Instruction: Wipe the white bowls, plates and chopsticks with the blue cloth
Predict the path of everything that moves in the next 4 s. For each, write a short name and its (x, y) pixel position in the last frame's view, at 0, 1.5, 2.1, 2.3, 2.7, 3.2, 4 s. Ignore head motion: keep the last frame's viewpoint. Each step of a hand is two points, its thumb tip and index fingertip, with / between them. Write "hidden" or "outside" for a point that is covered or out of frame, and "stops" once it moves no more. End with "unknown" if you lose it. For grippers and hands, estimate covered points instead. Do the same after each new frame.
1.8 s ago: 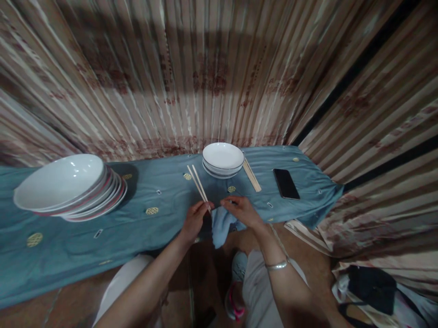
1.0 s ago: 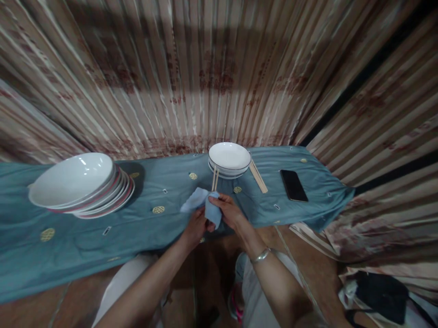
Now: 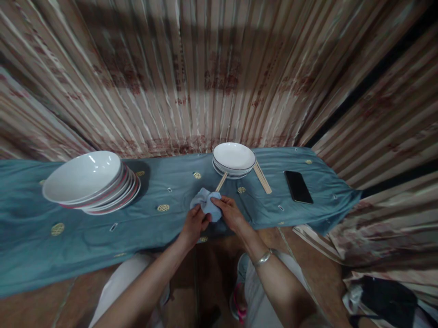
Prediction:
blue cloth: (208, 203) (227, 193) (211, 204) (217, 201) (216, 202) (224, 196) (221, 202)
pair of wooden chopsticks: hidden (221, 209) (218, 194) (218, 202) (218, 201) (219, 210) (224, 206)
right hand: (211, 199)/(210, 201) (232, 185)/(234, 192) (215, 197)/(213, 201) (220, 192)/(220, 195) (219, 194)/(218, 197) (228, 188)/(230, 192) (224, 193)/(227, 199)

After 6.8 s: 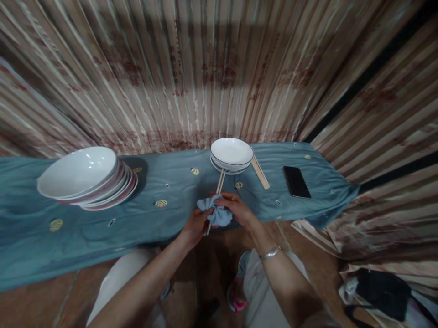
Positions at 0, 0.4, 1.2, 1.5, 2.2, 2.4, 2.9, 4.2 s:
blue cloth: (216, 211) (222, 220) (227, 229) (224, 231) (227, 231) (230, 227) (245, 235) (234, 230)
pair of wooden chopsticks: (216, 200) (226, 202) (230, 207) (226, 207) (234, 197) (240, 195) (254, 194) (254, 180)
left hand: (218, 207)/(218, 209) (225, 217)/(222, 223) (229, 223)/(228, 224) (228, 219)/(226, 218) (232, 221)/(230, 224) (235, 220)/(232, 226) (250, 229)/(242, 236) (238, 225)/(233, 233)
right hand: (215, 200)/(212, 196) (227, 188)/(224, 194) (229, 198)/(225, 200) (224, 200)/(221, 203) (233, 197)/(230, 201) (233, 201)/(235, 207) (249, 193)/(248, 201) (252, 177)/(255, 174)

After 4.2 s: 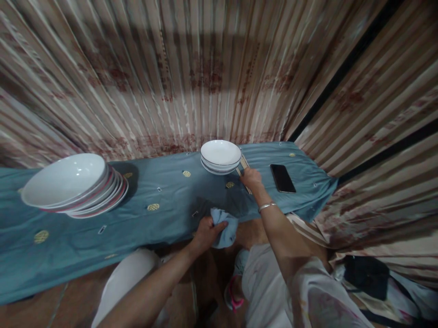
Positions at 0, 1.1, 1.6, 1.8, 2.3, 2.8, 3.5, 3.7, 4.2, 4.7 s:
blue cloth: (225, 228) (225, 226) (225, 226) (225, 226) (225, 227) (222, 224) (203, 212) (201, 211) (193, 206) (186, 205)
pair of wooden chopsticks: hidden (248, 170) (248, 170) (248, 170) (249, 170) (254, 172) (207, 191) (207, 190) (192, 196) (186, 197)
left hand: (229, 223)/(225, 230) (226, 222)/(223, 230) (227, 221)/(224, 230) (227, 221)/(224, 229) (227, 221)/(223, 230) (226, 218)/(223, 221) (203, 200)/(205, 201) (200, 207)/(199, 204) (195, 197)/(197, 196) (188, 198)/(189, 195)
right hand: (242, 177)/(244, 174) (251, 174)/(251, 177) (250, 175)/(251, 175) (251, 175)/(250, 175) (251, 177)/(252, 175) (257, 181)/(260, 182) (211, 205)/(213, 208) (211, 201)/(212, 205) (195, 207)/(197, 210) (190, 207)/(193, 211)

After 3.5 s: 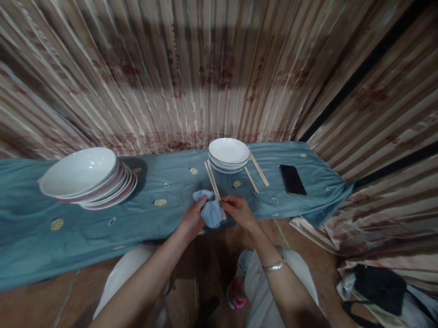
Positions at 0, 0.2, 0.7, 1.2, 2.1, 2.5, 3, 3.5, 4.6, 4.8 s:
blue cloth: (209, 210) (208, 208) (200, 203) (193, 202) (183, 192) (190, 194) (192, 192) (195, 194) (191, 192) (192, 192)
pair of wooden chopsticks: (215, 189) (215, 188) (199, 193) (193, 194) (190, 211) (195, 209) (195, 200) (196, 199) (193, 202) (193, 202)
left hand: (210, 198)/(212, 199) (207, 205)/(206, 202) (202, 194)/(204, 193) (195, 195)/(197, 192) (182, 183)/(181, 187) (192, 190)/(190, 195) (189, 192)/(180, 191) (187, 193)/(183, 187) (190, 188)/(188, 190) (191, 188)/(187, 190)
right hand: (218, 203)/(220, 207) (218, 200)/(219, 204) (202, 204)/(204, 208) (197, 204)/(199, 209) (194, 223)/(197, 224) (197, 217)/(199, 218) (200, 213)/(202, 214) (200, 213)/(202, 215) (197, 216)/(199, 217) (197, 216)/(198, 217)

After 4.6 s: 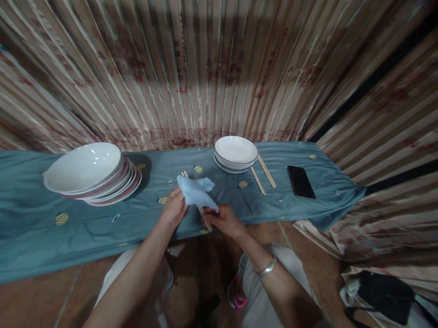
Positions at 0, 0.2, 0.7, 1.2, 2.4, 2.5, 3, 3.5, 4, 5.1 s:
blue cloth: (196, 191) (197, 191) (205, 200) (189, 188) (191, 188) (192, 189) (207, 201) (221, 227) (223, 232) (218, 239)
pair of wooden chopsticks: (198, 202) (198, 202) (202, 198) (197, 209) (199, 208) (199, 209) (203, 199) (217, 223) (222, 216) (221, 209)
left hand: (196, 187)/(193, 189) (196, 187)/(192, 190) (206, 197)/(202, 200) (189, 186)/(185, 187) (193, 186)/(187, 187) (194, 186)/(188, 189) (209, 200)/(203, 200) (221, 219)/(218, 221) (225, 224)/(222, 225) (219, 229)/(219, 232)
right hand: (202, 216)/(203, 217) (202, 216)/(202, 217) (204, 214)/(205, 213) (201, 222)/(203, 222) (201, 223)/(204, 223) (201, 222)/(204, 223) (208, 217)/(211, 215) (222, 195)/(216, 196) (223, 191)/(225, 195) (219, 189)/(219, 193)

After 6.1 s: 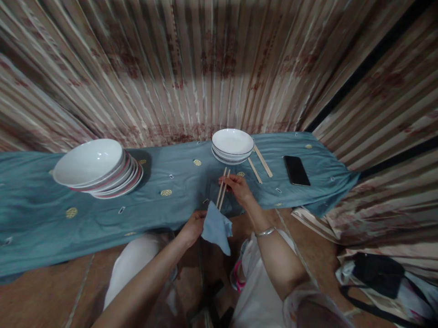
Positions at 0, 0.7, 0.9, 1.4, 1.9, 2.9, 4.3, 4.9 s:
pair of wooden chopsticks: (221, 198) (210, 213) (214, 204) (219, 198) (211, 211) (216, 203) (216, 187) (231, 183)
left hand: (219, 219)/(218, 221) (214, 214)/(215, 212) (215, 217)/(216, 217) (217, 221)/(216, 223) (216, 213)/(214, 216) (218, 217)/(218, 219) (215, 210)/(214, 215) (225, 218)/(222, 221)
right hand: (220, 178)/(220, 181) (209, 191)/(206, 193) (213, 185)/(212, 187) (219, 179)/(218, 182) (209, 189)/(208, 192) (214, 187)/(211, 188) (216, 198)/(210, 197) (228, 187)/(226, 187)

